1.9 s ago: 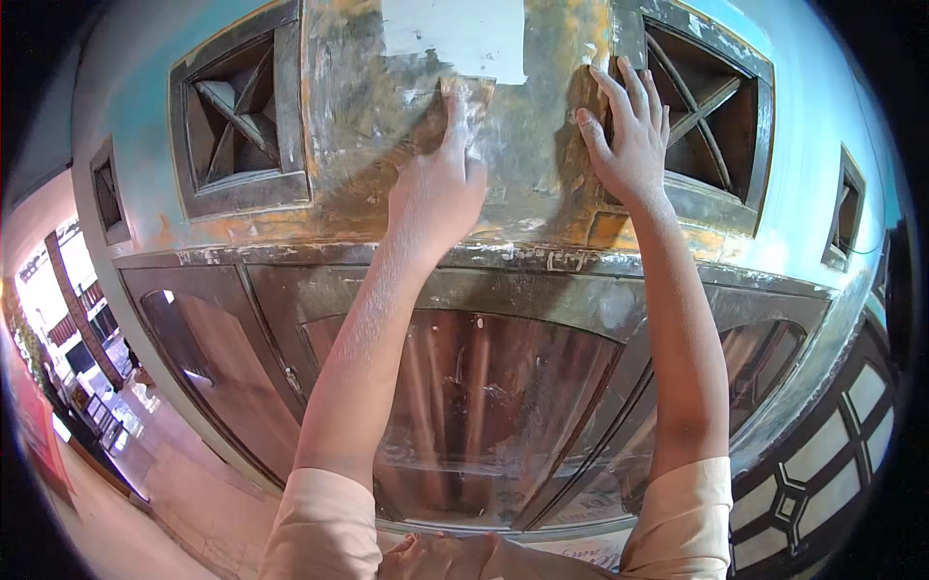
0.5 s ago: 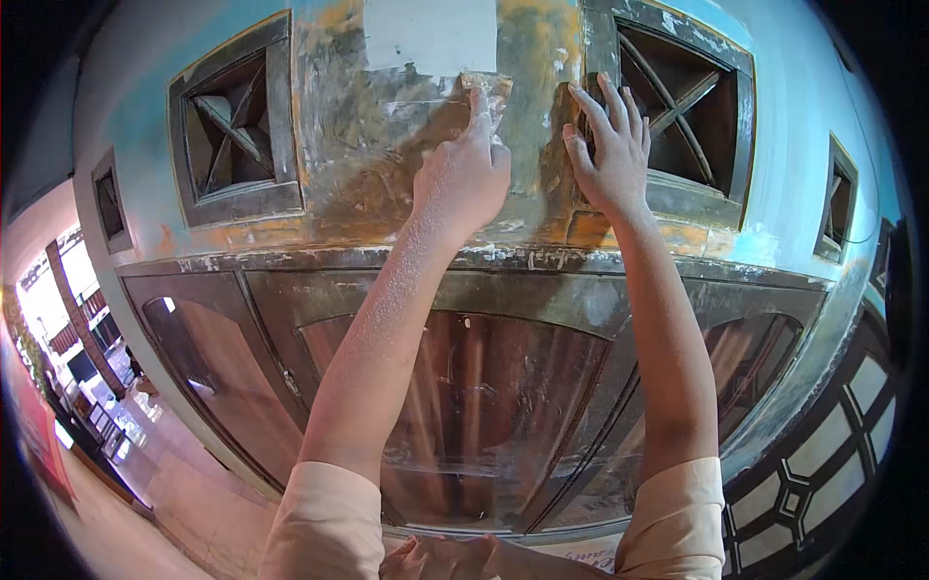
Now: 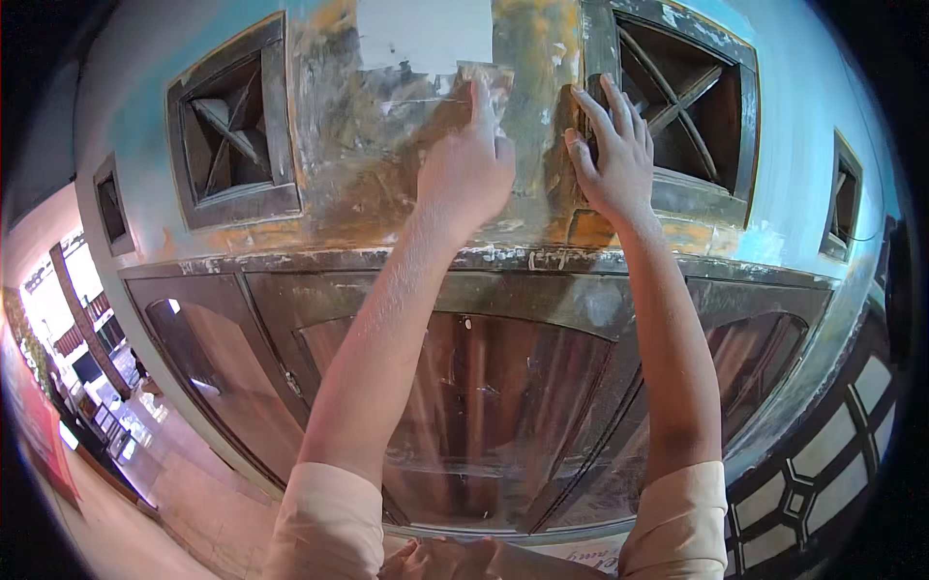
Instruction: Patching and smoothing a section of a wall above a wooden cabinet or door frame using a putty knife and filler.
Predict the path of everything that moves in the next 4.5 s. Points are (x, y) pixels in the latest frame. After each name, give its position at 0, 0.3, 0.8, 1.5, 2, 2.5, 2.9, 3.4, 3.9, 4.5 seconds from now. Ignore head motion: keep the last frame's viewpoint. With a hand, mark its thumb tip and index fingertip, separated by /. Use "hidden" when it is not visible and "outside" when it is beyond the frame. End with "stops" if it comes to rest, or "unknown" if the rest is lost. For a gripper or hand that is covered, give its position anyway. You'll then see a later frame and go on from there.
metal putty knife: (486, 86) (473, 114) (449, 76) (424, 79) (352, 106) (344, 57) (341, 13) hidden hidden hidden
left hand: (497, 135)/(467, 83) (477, 163)/(452, 106) (453, 135)/(428, 82) (425, 129)/(405, 84) (351, 149)/(339, 108) (342, 91)/(334, 58) (343, 46)/(342, 35) (353, 1)/(344, 11) outside outside

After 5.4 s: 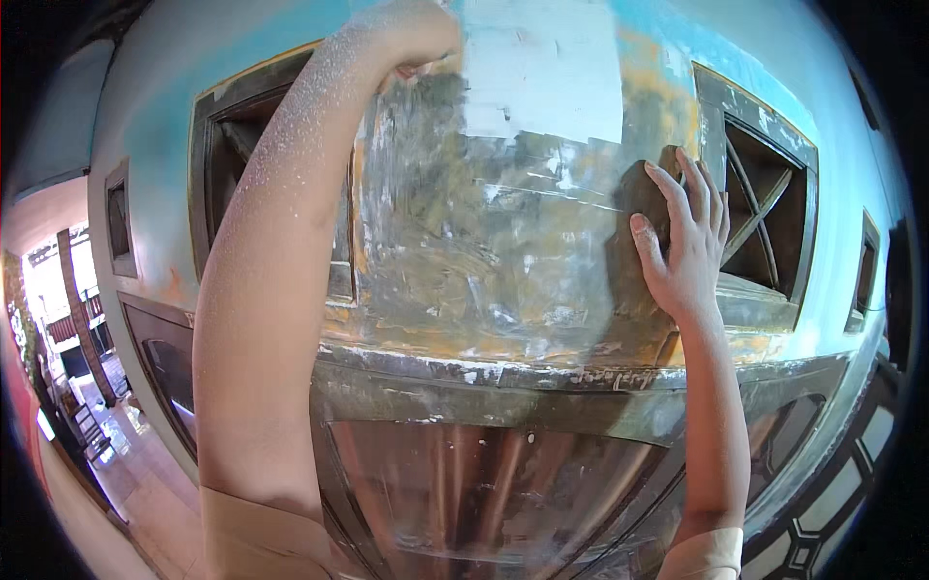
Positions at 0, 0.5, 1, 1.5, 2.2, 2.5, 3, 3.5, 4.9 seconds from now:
metal putty knife: hidden (450, 81) (452, 179) (444, 138) (439, 37) (455, 31) hidden hidden (686, 178)
left hand: (429, 57)/(412, 63) (443, 139)/(424, 89) (446, 259)/(428, 181) (441, 203)/(420, 143) (415, 105)/(411, 99) (414, 61)/(402, 55) (440, 35)/(412, 37) (452, 4)/(425, 6) (692, 283)/(642, 179)

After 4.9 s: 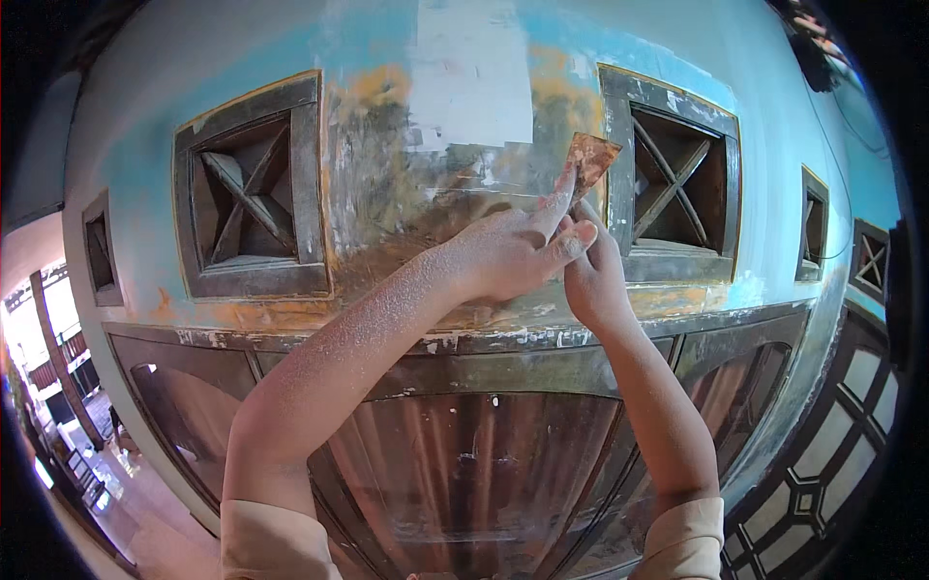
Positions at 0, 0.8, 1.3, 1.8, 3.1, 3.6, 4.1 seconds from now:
metal putty knife: (589, 161) (560, 181) (565, 155) (589, 130) (575, 84) (567, 68) (560, 70)
left hand: (594, 241)/(554, 167) (384, 114)/(391, 71) (382, 81)/(388, 41) (381, 81)/(387, 42) (360, 85)/(373, 49) (350, 82)/(361, 47) (354, 83)/(365, 48)
right hand: (558, 222)/(548, 204) (572, 235)/(565, 192) (599, 196)/(583, 164) (598, 128)/(638, 128) (576, 80)/(618, 85) (579, 62)/(626, 76) (575, 73)/(621, 85)

